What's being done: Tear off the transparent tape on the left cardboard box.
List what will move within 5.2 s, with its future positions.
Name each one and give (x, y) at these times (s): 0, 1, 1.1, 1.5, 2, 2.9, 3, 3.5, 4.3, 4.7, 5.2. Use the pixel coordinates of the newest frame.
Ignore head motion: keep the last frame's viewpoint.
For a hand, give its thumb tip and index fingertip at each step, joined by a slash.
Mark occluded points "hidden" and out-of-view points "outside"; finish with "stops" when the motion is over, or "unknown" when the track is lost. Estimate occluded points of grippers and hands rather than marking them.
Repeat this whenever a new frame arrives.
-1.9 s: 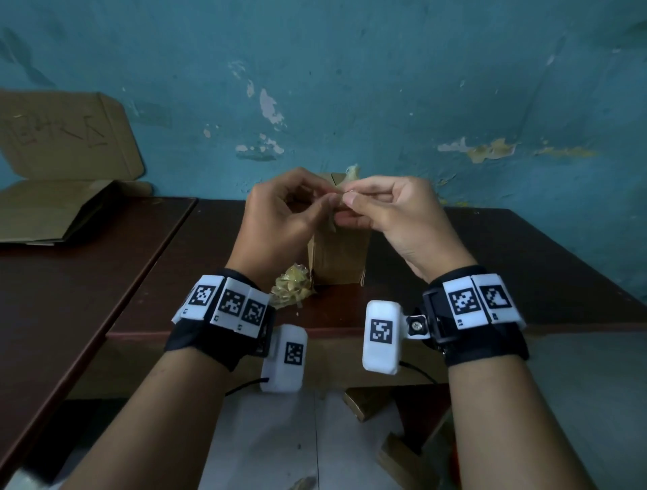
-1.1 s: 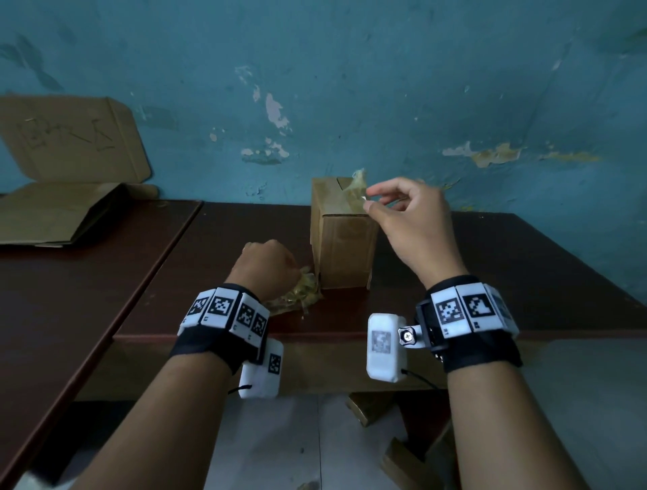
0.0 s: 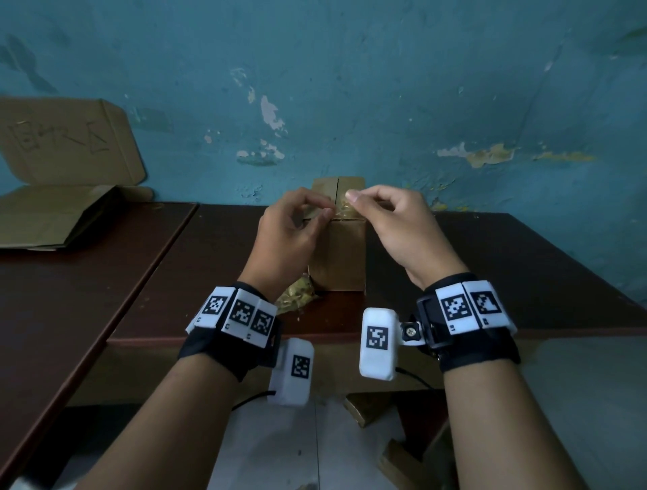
strip of transparent tape: (345, 204) (342, 214) (342, 215) (347, 220) (345, 223) (340, 219) (340, 219) (345, 220) (352, 219) (354, 216) (349, 220)
left hand: (328, 211)/(330, 208) (336, 221)/(341, 211) (334, 220)/(339, 212) (333, 221)/(337, 217) (332, 224)/(339, 219) (326, 221)/(330, 216) (327, 221)/(331, 215) (332, 222)/(336, 217) (327, 226)/(313, 198) (325, 226)/(323, 217) (329, 232)/(323, 232)
right hand: (351, 191)/(348, 204) (348, 206)/(351, 205) (347, 207)/(349, 199) (349, 224)/(352, 211) (351, 226)/(356, 219) (345, 220)/(346, 212) (346, 220)/(347, 212) (349, 221)/(351, 212) stops

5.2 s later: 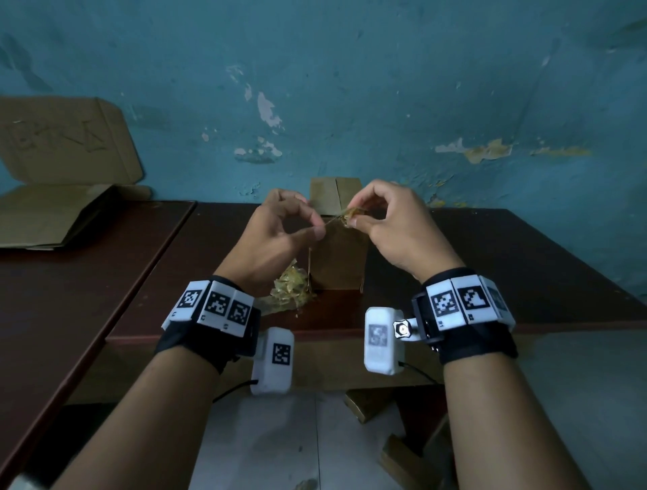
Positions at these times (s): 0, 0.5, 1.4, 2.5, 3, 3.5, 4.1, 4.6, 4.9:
small brown cardboard box: (337, 236) (337, 236) (359, 233) (343, 241) (343, 244) (339, 245) (337, 249) (342, 244) (344, 231)
strip of transparent tape: (346, 216) (350, 212) (333, 215) (304, 219) (303, 224) (301, 226) (313, 221) (313, 212) (324, 201)
left hand: (326, 228)/(320, 228) (340, 216)/(342, 209) (320, 217)/(330, 212) (297, 216)/(298, 218) (298, 217)/(303, 224) (298, 219)/(312, 227) (314, 219)/(313, 221) (306, 201)/(309, 210) (320, 190)/(317, 192)
right hand: (348, 217)/(349, 209) (339, 217)/(351, 183) (333, 234)/(352, 171) (317, 255)/(322, 188) (316, 261)/(317, 194) (317, 264)/(316, 197) (318, 263)/(324, 203) (322, 254)/(333, 192) (323, 241)/(336, 178)

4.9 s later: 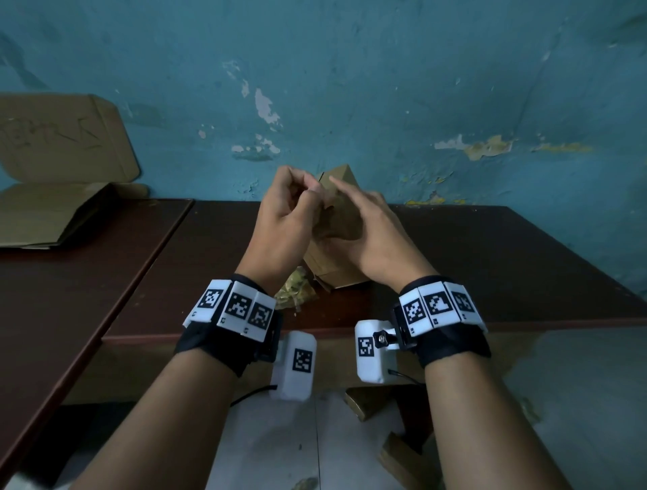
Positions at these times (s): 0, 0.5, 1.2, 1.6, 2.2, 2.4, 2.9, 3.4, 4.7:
strip of transparent tape: (322, 198) (338, 200) (356, 215) (350, 217) (355, 220) (351, 221) (351, 220) (349, 231) (349, 233)
left hand: (318, 187)/(315, 189) (332, 210)/(345, 196) (351, 221)/(349, 213) (354, 232)/(352, 215) (352, 226)/(347, 222) (346, 222)/(344, 220) (342, 216)/(346, 221) (346, 238)/(339, 239) (356, 236)/(340, 232)
right hand: (322, 239)/(334, 175) (335, 234)/(349, 187) (356, 224)/(354, 197) (352, 215)/(354, 204) (357, 224)/(352, 208) (355, 221)/(352, 207) (348, 223)/(355, 210) (350, 228)/(353, 210) (362, 217)/(349, 206)

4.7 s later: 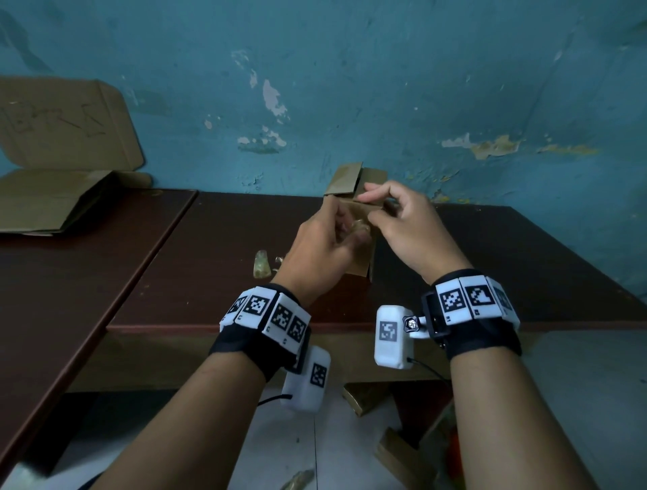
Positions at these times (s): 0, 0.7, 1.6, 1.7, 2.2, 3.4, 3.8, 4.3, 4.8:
small brown cardboard box: (356, 220) (352, 222) (353, 222) (352, 221) (352, 222) (351, 221) (351, 221) (348, 217) (345, 194)
strip of transparent tape: (358, 228) (322, 243) (337, 254) (333, 254) (312, 255) (296, 268) (295, 265) hidden hidden
left hand: (365, 232)/(348, 227) (311, 225)/(311, 238) (357, 223)/(340, 256) (367, 245)/(338, 260) (320, 244)/(315, 221) (275, 238)/(274, 233) (268, 236)/(275, 227) (343, 175)/(327, 180) (350, 203)/(312, 175)
right hand: (371, 213)/(359, 202) (367, 219)/(359, 201) (365, 218)/(359, 200) (365, 219)/(359, 201) (364, 219)/(359, 201) (361, 212)/(364, 197) (359, 213)/(362, 196) (347, 195)/(368, 180) (346, 190)/(378, 163)

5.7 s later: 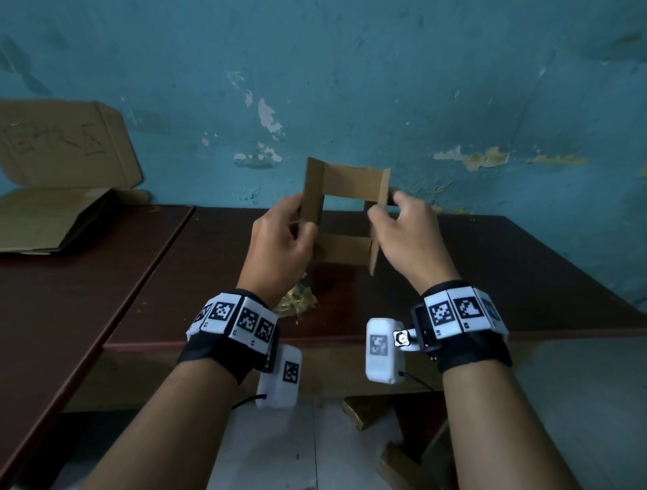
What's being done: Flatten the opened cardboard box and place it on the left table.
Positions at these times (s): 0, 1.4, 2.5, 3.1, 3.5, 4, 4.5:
small brown cardboard box: (345, 214) (366, 218) (349, 204) (352, 180) (353, 175) (318, 183) (288, 169)
left hand: (306, 219)/(318, 192) (350, 245)/(344, 221) (290, 220)/(290, 188) (295, 200)/(314, 188) (308, 184)/(331, 199) (337, 183)/(343, 180) (273, 182)/(292, 174)
right hand: (374, 209)/(372, 218) (377, 206)/(404, 190) (409, 181)/(406, 211) (397, 158)/(406, 144) (388, 166)/(394, 150) (325, 176)/(339, 149) (297, 176)/(311, 138)

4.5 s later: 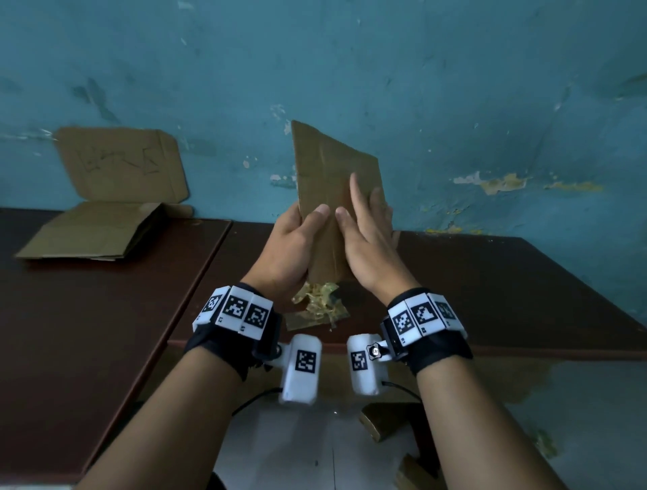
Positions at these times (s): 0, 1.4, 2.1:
small brown cardboard box: (336, 199) (95, 190) (104, 225)
left hand: (324, 210)/(340, 204) (45, 197)/(47, 182) (76, 258)/(89, 233)
right hand: (343, 205)/(354, 172) (58, 233)/(100, 193) (85, 258)/(113, 231)

